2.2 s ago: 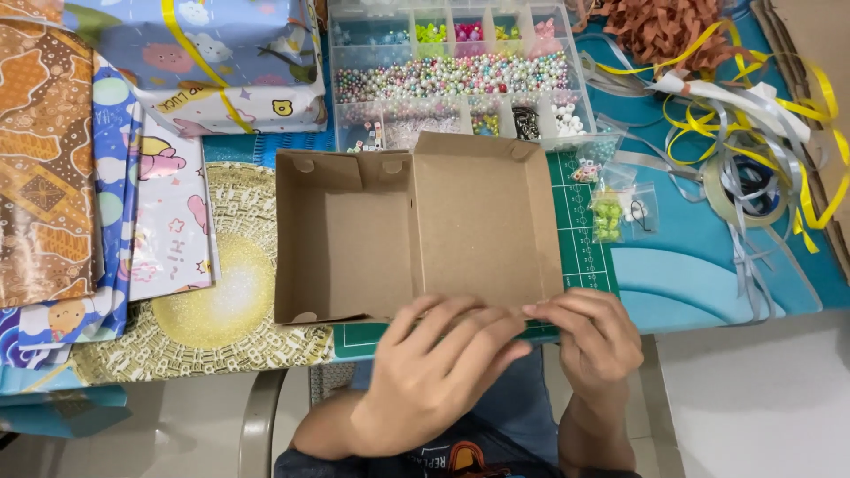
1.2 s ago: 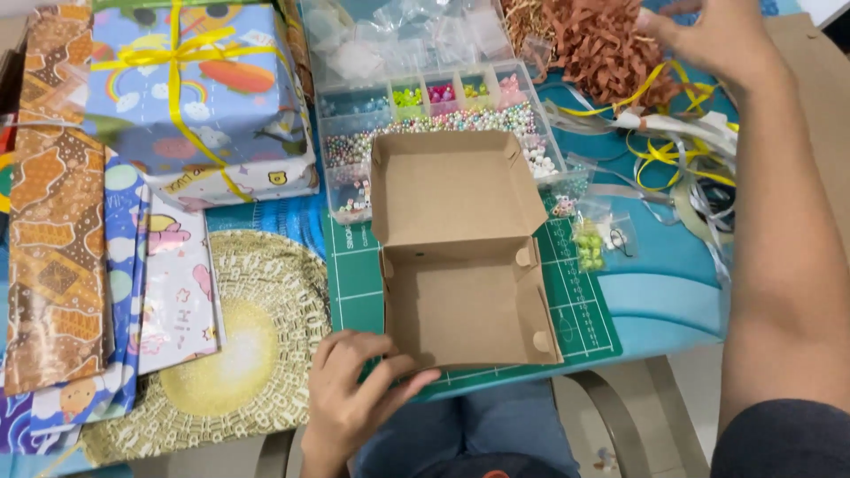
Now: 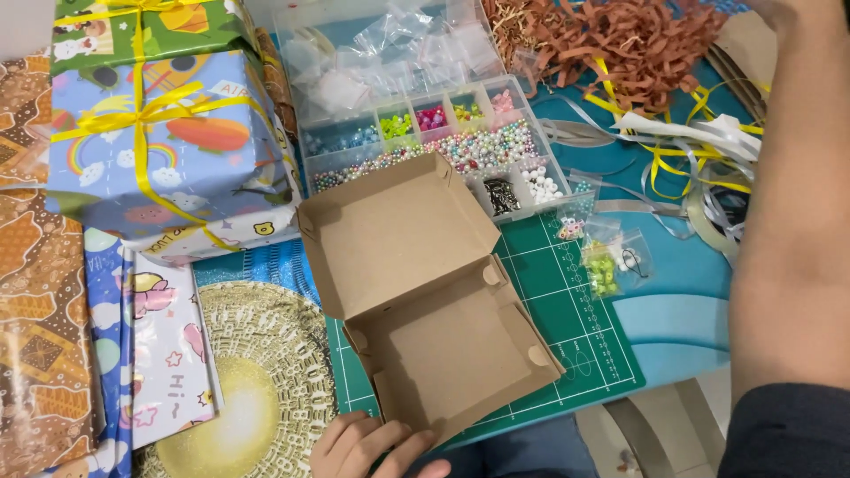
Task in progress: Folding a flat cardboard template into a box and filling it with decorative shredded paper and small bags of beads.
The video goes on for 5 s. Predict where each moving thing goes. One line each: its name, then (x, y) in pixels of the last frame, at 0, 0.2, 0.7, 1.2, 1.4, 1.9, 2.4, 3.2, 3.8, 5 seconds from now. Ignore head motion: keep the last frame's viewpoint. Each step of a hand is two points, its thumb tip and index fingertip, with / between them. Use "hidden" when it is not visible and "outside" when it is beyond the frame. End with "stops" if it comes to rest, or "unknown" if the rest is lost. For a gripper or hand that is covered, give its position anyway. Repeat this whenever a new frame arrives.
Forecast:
brown cardboard box: (422, 295) (424, 298) (436, 292) (440, 285) (443, 285) (448, 305) stops
bunch of rust-brown shredded paper: (635, 45) (622, 44) (661, 17) hidden hidden hidden (779, 235) (456, 363) (465, 349) (468, 410)
left hand: (450, 458)/(431, 431) (452, 460)/(432, 431) (427, 439)/(427, 429) (434, 439)/(423, 426) (438, 439)/(426, 425) (552, 422)/(544, 366) (351, 182)/(382, 156) (355, 336)/(403, 290) outside/(441, 402) (388, 405)/(421, 334)
right hand: (672, 44)/outside (633, 76)/outside (700, 46)/(704, 32) (776, 62)/(786, 53) (718, 116)/(730, 112) unknown

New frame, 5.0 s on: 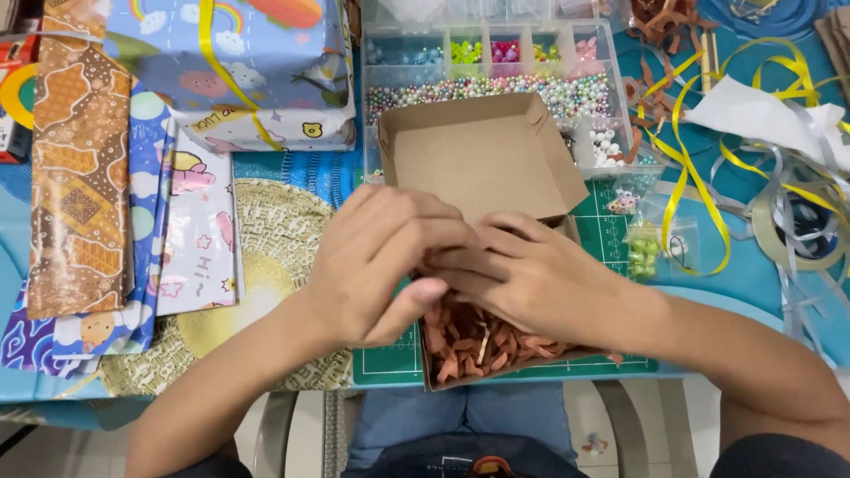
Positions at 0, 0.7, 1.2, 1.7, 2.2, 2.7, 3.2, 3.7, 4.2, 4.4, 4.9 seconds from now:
bunch of rust-brown shredded paper: (489, 332) (512, 294) (493, 294) (497, 297) (478, 308) (498, 305) (480, 278) (491, 280) (490, 331) (505, 308) (493, 305)
left hand: (434, 288)/(468, 240) (491, 372)/(470, 315) (489, 388)/(404, 333) (483, 363)/(469, 293) (424, 332)/(436, 305) (489, 416)/(411, 362) (517, 451)/(526, 336) (515, 446)/(514, 331) (484, 324)/(465, 270) (479, 331)/(496, 254) (425, 269)/(444, 221)
right hand: (459, 294)/(430, 273) (564, 297)/(538, 264) (523, 288)/(524, 280) (527, 363)/(519, 355) (474, 351)/(479, 347) (536, 357)/(561, 361) (518, 291)/(502, 297) (526, 307)/(534, 305) (455, 320)/(449, 291) (561, 302)/(549, 262) (707, 159)/(700, 140)

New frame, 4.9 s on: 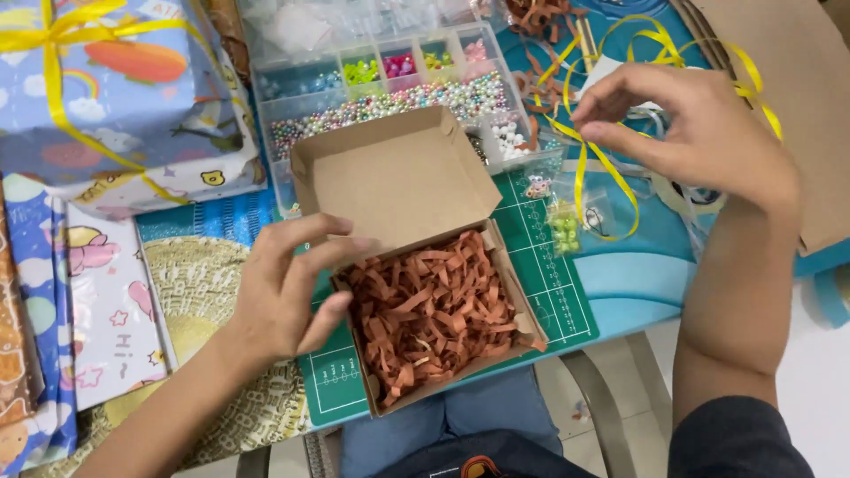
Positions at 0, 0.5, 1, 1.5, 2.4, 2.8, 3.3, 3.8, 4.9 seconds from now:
small bag of letter beads: (538, 186) (541, 176) (471, 260) (457, 260) stops
small bag of teal beads: (549, 159) (549, 159) (549, 159) (549, 159) (549, 159) (547, 160) (551, 167) (442, 271) (381, 286)
left hand: (346, 295)/(358, 243) (292, 267)/(295, 220) (252, 247)/(257, 177) (289, 254)/(278, 189) (270, 237)/(304, 204) (276, 239)/(311, 203) (283, 241)/(319, 207) (291, 238)/(327, 214) (294, 234)/(331, 207)
right hand: (588, 136)/(579, 120) (555, 181)/(549, 163) (487, 252)/(483, 231) (465, 241)/(460, 229) (570, 137)/(563, 117) (556, 149)/(566, 140) (561, 158)/(549, 131) (461, 255)/(448, 250) (567, 255)/(547, 228)

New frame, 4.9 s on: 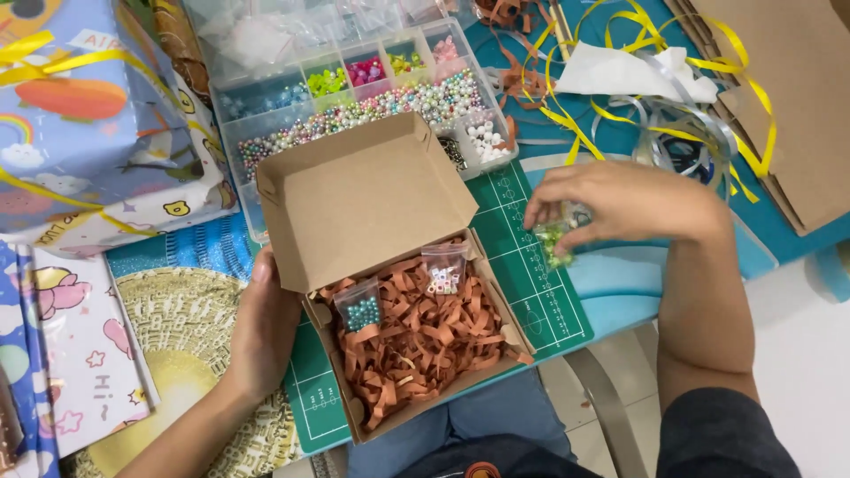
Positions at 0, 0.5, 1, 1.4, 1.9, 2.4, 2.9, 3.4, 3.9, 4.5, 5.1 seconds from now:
small bag of green beads: (555, 246) (554, 248) (451, 306) (421, 340) (388, 377) stops
small bag of yellow beads: (548, 214) (548, 214) (548, 214) (548, 214) (548, 214) (550, 219) (451, 326) (464, 331) (472, 328) stops
small bag with black cord: (583, 216) (583, 216) (583, 216) (583, 216) (583, 216) (583, 216) (583, 216) (583, 216) (588, 208) (454, 314) (399, 302)
left hand: (266, 267)/(307, 230) (271, 264)/(312, 239) (275, 269)/(311, 240) (279, 268)/(309, 238) (278, 272)/(308, 255) (273, 267)/(302, 233) (273, 268)/(308, 241) (273, 270)/(309, 242) (270, 268)/(304, 244) (274, 267)/(312, 246) (279, 268)/(312, 249)
right hand: (556, 258)/(534, 231) (553, 248)/(543, 227) (466, 318)/(451, 302) (376, 402)/(375, 387) (511, 207)/(501, 196) (541, 215)/(546, 195) (470, 349)/(454, 341) (501, 369)/(482, 352) (588, 227)/(578, 196) (470, 312)/(463, 292) (546, 176)/(551, 158)

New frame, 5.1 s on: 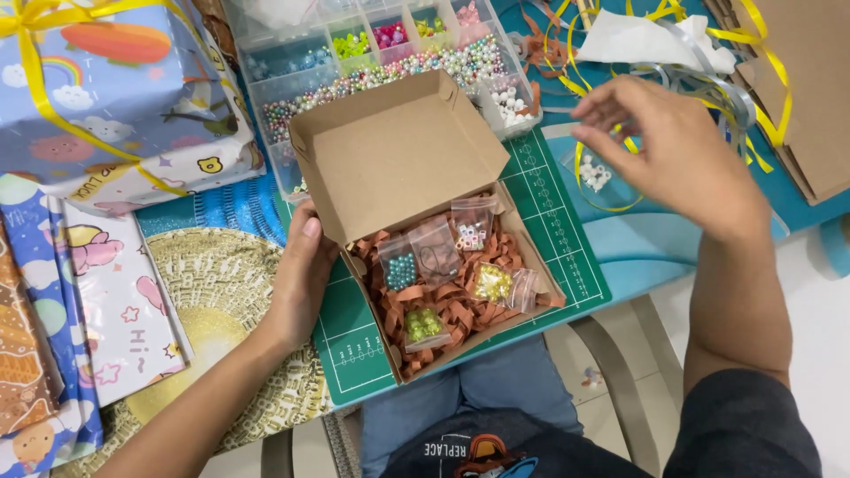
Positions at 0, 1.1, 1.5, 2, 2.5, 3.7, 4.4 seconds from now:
brown cardboard box: (420, 219) (426, 216) (424, 214) (437, 215) (466, 237) (463, 273) (455, 266)
small bag of white beads: (594, 173) (505, 279) (448, 296) (455, 299) (455, 299) hidden hidden
left hand: (314, 224)/(341, 209) (341, 235)/(343, 186) (325, 233)/(331, 192) (341, 231)/(335, 172) (348, 265)/(339, 220) (364, 316)/(340, 267) (392, 351)/(372, 346)
right hand: (576, 135)/(581, 118) (537, 280)/(508, 266) (452, 329)/(448, 310) (537, 162)/(542, 97) (529, 185)/(536, 172) (524, 259)/(546, 202) (544, 302)/(570, 281)

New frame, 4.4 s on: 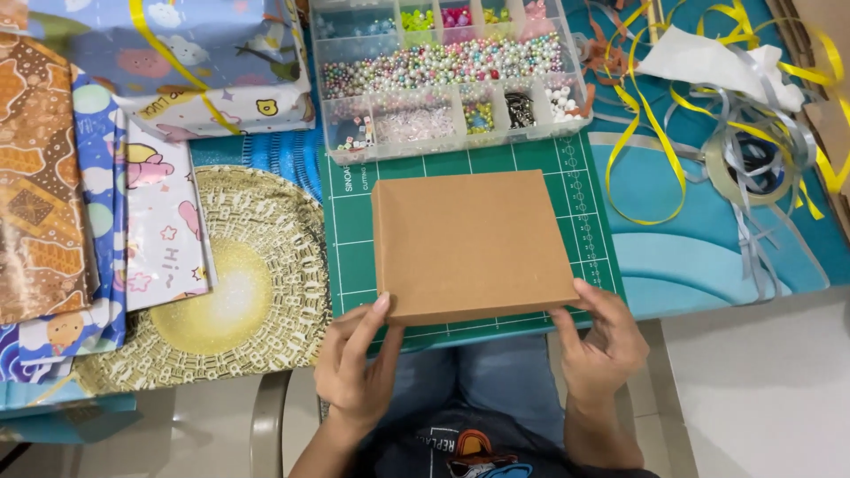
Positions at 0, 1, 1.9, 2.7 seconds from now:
brown cardboard box: (473, 247) (463, 248) (536, 218) (736, 126)
left hand: (397, 314)/(379, 302) (395, 317)/(387, 303) (469, 306)/(477, 287) (407, 243)/(393, 196)
right hand: (553, 302)/(584, 285) (538, 305)/(561, 290) (617, 262)/(627, 222) (829, 159)/(843, 169)

